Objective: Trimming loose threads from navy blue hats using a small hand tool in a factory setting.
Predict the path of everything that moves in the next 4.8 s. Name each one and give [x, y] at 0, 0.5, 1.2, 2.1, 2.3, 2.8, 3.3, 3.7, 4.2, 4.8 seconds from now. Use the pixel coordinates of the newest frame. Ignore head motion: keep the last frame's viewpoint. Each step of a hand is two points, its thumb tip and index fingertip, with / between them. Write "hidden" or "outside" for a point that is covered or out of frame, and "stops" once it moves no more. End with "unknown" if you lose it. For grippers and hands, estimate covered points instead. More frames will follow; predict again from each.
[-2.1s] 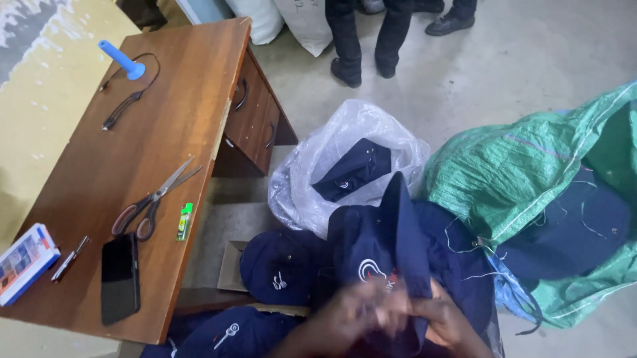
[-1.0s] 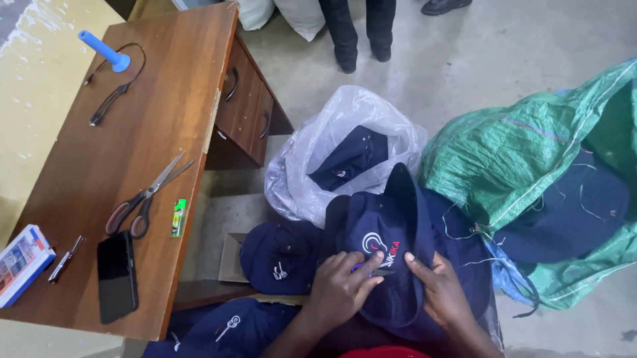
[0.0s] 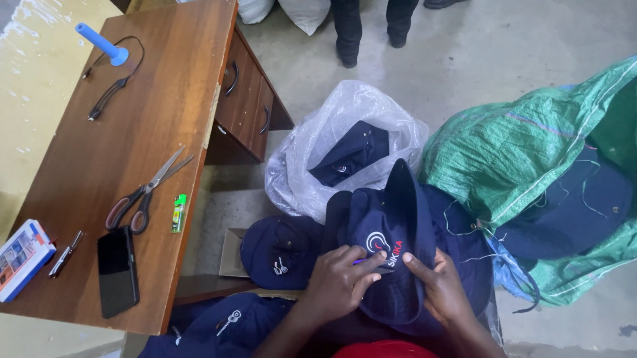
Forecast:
left hand: [379, 275]/[384, 253] [377, 272]/[382, 257] [377, 273]/[379, 253] [380, 280]/[375, 241] [377, 273]/[380, 247] [377, 273]/[384, 249] [373, 273]/[384, 252] [370, 269]/[380, 255] [371, 272]/[380, 254] [376, 271]/[385, 257]
right hand: [405, 256]/[401, 244] [405, 259]/[401, 246] [405, 262]/[402, 247] [402, 267]/[398, 243] [402, 263]/[397, 242] [402, 264]/[397, 244] [402, 265]/[398, 243] [399, 269]/[395, 247] stops

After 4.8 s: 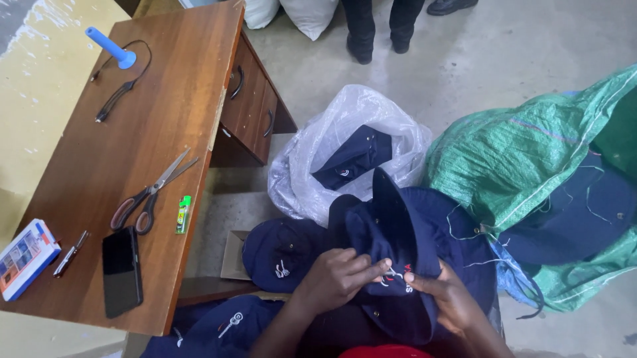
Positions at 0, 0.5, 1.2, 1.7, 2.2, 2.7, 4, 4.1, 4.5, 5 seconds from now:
navy bucket hat with white and red SIKIKA logo: [393, 256] [394, 256] [279, 255] stops
navy bucket hat with DW Akademie logo: [466, 253] [466, 253] [466, 253] [413, 261] [394, 237] [426, 258] [426, 251] stops
purple thread snips: hidden [352, 281] hidden hidden hidden hidden [387, 284] [387, 285] [395, 282] [395, 285]
left hand: [380, 275]/[389, 261] [373, 270]/[367, 260] [278, 246]/[277, 245] [382, 254]/[383, 255] [368, 244]/[364, 255] [386, 263]/[376, 237] [391, 289]/[390, 262] [392, 290]/[391, 265] stops
right hand: [405, 278]/[400, 257] [408, 279]/[401, 255] [458, 252]/[454, 247] [453, 265]/[449, 280] [432, 269]/[417, 253] [424, 267]/[430, 236] [429, 273]/[422, 248] [427, 275]/[421, 249] [419, 306]/[412, 284] [415, 284]/[415, 264]

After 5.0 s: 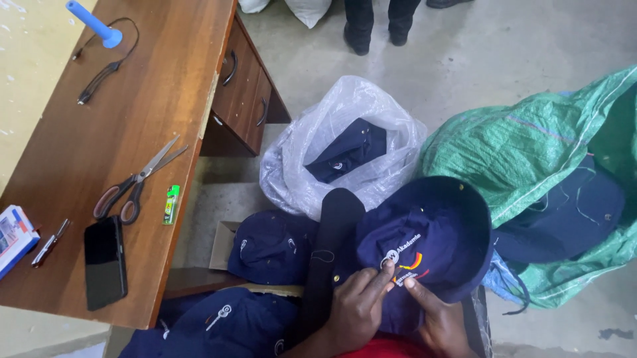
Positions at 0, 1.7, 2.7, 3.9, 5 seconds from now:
navy bucket hat with DW Akademie logo: [422, 251] [413, 242] [419, 250] [434, 246] [432, 249]
purple thread snips: [389, 281] [133, 276] stops
green lighter: [171, 204] [165, 208] [296, 249] [379, 279] [375, 279]
left hand: [387, 282]/[391, 263] [174, 216]/[158, 205] [321, 251]/[309, 224] [400, 272]/[393, 265] [395, 282]/[396, 284]
right hand: [408, 281]/[409, 260] [408, 297]/[421, 275] [417, 285]/[423, 255] [417, 275]/[435, 253] [415, 282]/[423, 267]

